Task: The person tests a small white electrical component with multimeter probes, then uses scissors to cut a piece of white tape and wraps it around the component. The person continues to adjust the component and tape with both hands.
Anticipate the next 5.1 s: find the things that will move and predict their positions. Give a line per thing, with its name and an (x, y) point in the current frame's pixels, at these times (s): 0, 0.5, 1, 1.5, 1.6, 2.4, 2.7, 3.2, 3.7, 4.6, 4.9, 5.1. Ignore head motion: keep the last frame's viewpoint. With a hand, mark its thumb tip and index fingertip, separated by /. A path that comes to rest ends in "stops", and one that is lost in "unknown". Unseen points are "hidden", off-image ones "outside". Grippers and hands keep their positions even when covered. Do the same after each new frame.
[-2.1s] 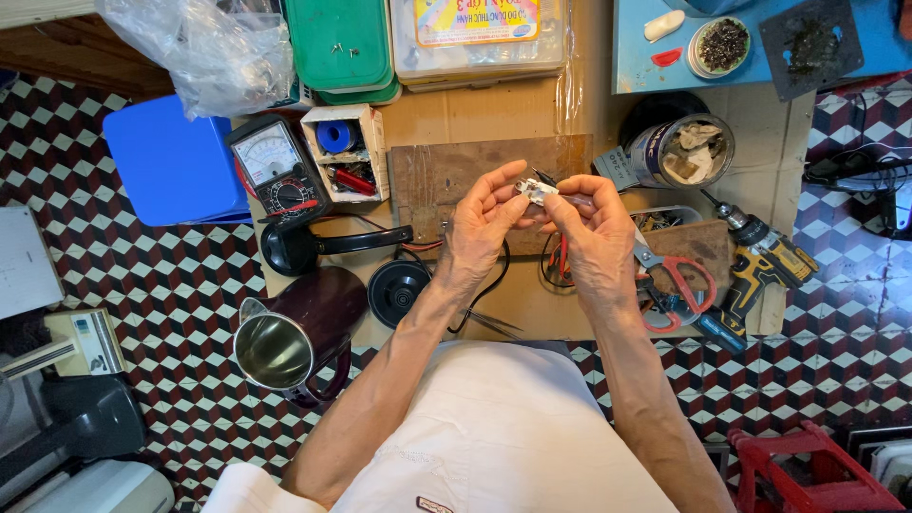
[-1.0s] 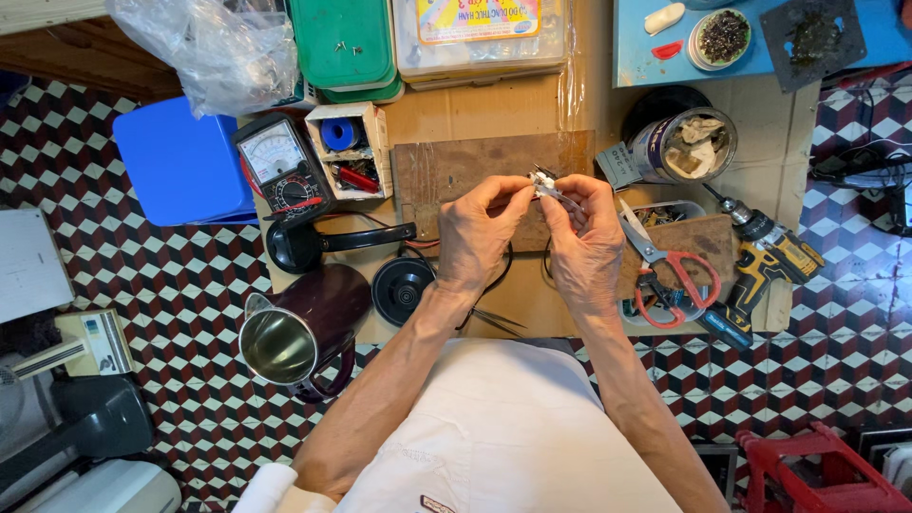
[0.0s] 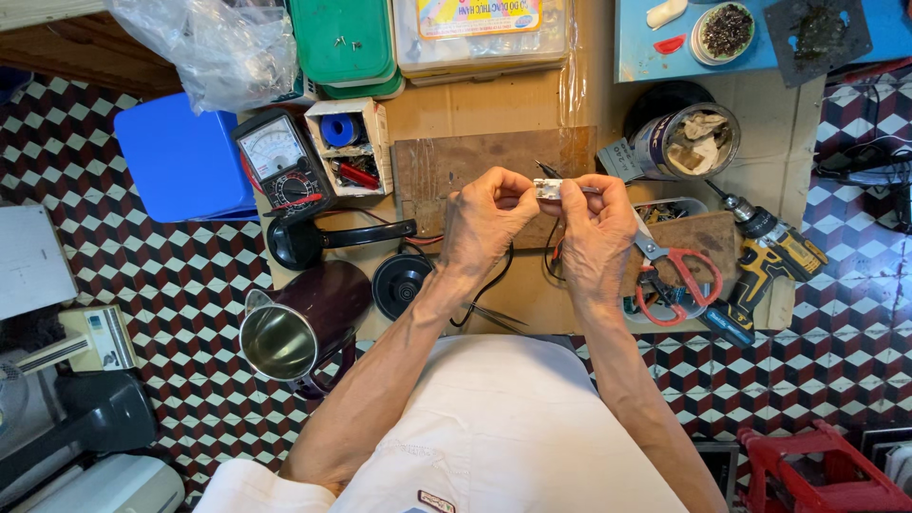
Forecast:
small white electrical switch component: (547, 190) (548, 185) (539, 189) (536, 194) (537, 193) (535, 192) (528, 194) (530, 195) (535, 192) (539, 193) stops
left hand: (534, 194)/(526, 190) (532, 192)/(524, 189) (524, 195)/(518, 195) (521, 201)/(516, 199) (523, 202)/(518, 200) (516, 198)/(515, 188) (508, 188)/(510, 182) (508, 191)/(512, 183) (511, 188)/(516, 178) (527, 199)/(526, 193) stops
right hand: (570, 182)/(570, 182) (559, 184)/(568, 186) (552, 184)/(555, 188) (548, 187)/(551, 191) (553, 185)/(558, 190) (550, 191)/(548, 193) (547, 191)/(543, 193) (547, 192)/(541, 195) (555, 195)/(551, 196) (544, 195)/(550, 199) stops

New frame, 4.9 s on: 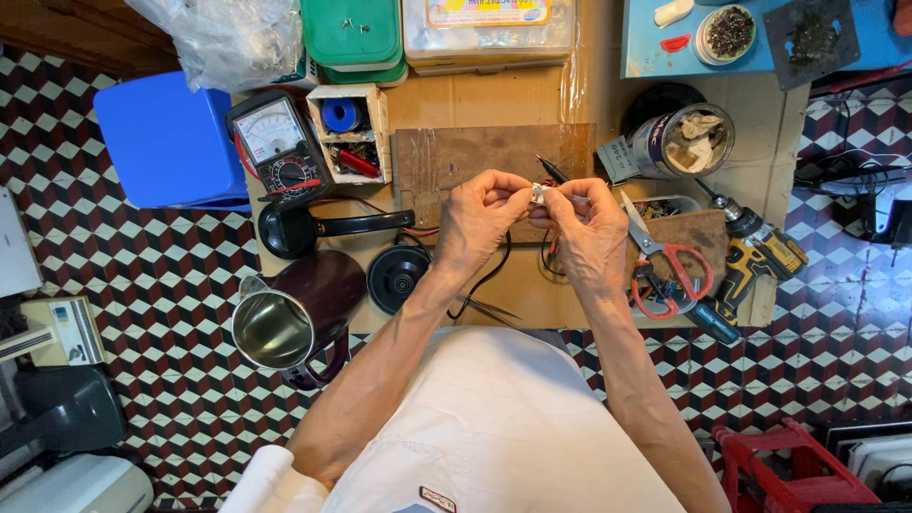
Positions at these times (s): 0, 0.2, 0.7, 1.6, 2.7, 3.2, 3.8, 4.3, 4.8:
small white electrical switch component: (539, 194) (540, 195) (544, 197) (543, 198) (539, 206) (458, 206) (454, 249) (523, 278) (535, 305)
red-handled scissors: (660, 262) (660, 262) (660, 262) (660, 262) (660, 262) (651, 263) (642, 263) (667, 250) (792, 170)
left hand: (527, 193)/(525, 192) (529, 190)/(526, 189) (531, 194)/(526, 193) (530, 201)/(525, 195) (528, 207)/(523, 205) (443, 209)/(440, 208) (440, 253)/(437, 252) (511, 288)/(506, 287) (525, 319)/(519, 316)
right hand: (550, 191)/(553, 193) (551, 192)/(554, 194) (555, 191)/(557, 195) (551, 197)/(555, 197) (548, 201)/(550, 203) (673, 266)/(661, 275) (662, 266)/(693, 251) (661, 256)/(674, 242) (783, 152)/(796, 127)

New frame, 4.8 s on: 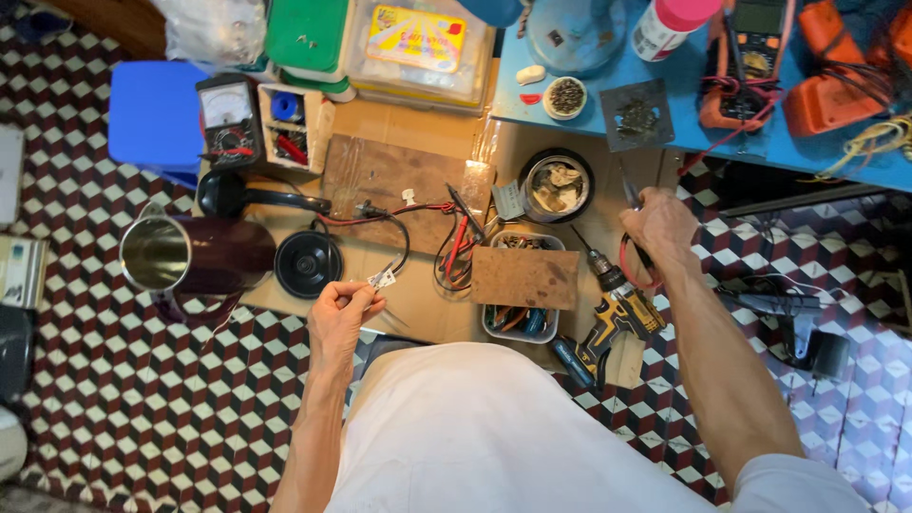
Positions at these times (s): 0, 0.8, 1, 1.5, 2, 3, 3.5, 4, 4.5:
small white electrical switch component: (382, 279) (346, 291) (338, 270) (317, 254) (317, 229) (306, 223) (300, 209) (405, 199) (423, 199)
red-handled scissors: (637, 228) (603, 190) (594, 180) stops
open tin can with scraps inside: (556, 188) (540, 196) (456, 224) (389, 232) (350, 203) (316, 171) (316, 171) hidden hidden
small brown rectangular board: (524, 278) (524, 278) (524, 278) (524, 278) (524, 278) (533, 266) (434, 210) (401, 193) (401, 193)
left hand: (368, 287)/(367, 287) (334, 300)/(335, 301) (323, 276)/(325, 278) (301, 259)/(304, 262) (303, 231)/(305, 234) (290, 227)/(292, 230) (283, 214)/(287, 218) (392, 197)/(391, 197) (420, 198)/(415, 194)
right hand: (630, 211)/(644, 195) (577, 196)/(576, 179) (502, 226)/(495, 205) (463, 219)/(455, 252) (430, 229)/(434, 221) (572, 279)/(575, 277) (487, 221)/(487, 219) (452, 204)/(463, 195) (422, 196)/(429, 188)

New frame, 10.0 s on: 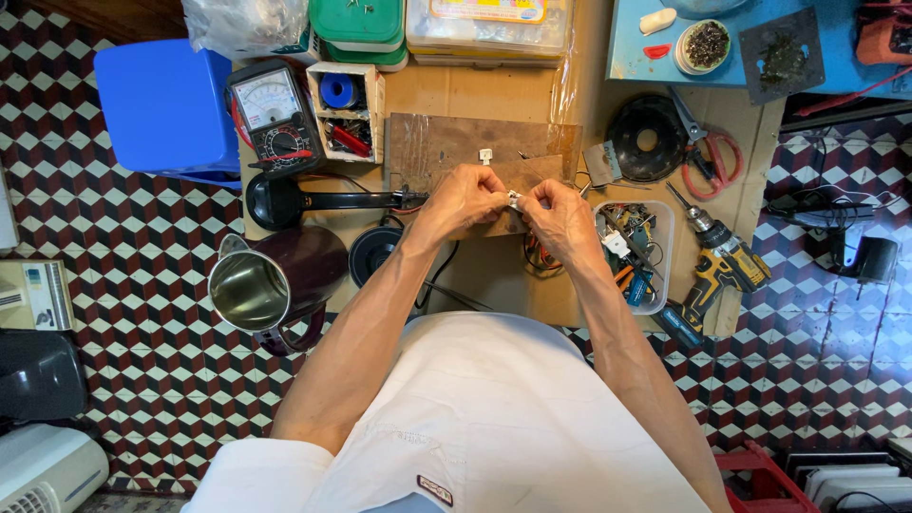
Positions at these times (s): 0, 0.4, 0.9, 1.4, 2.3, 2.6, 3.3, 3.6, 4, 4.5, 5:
right hand: (521, 200)/(531, 210) (520, 198)/(529, 209) (523, 199)/(534, 210) (520, 203)/(532, 217) (524, 200)/(532, 210) (511, 214)/(525, 190) (514, 205)/(527, 190) (516, 206)/(530, 191) (517, 204)/(530, 194) (514, 205)/(527, 195) (528, 206)/(536, 207)

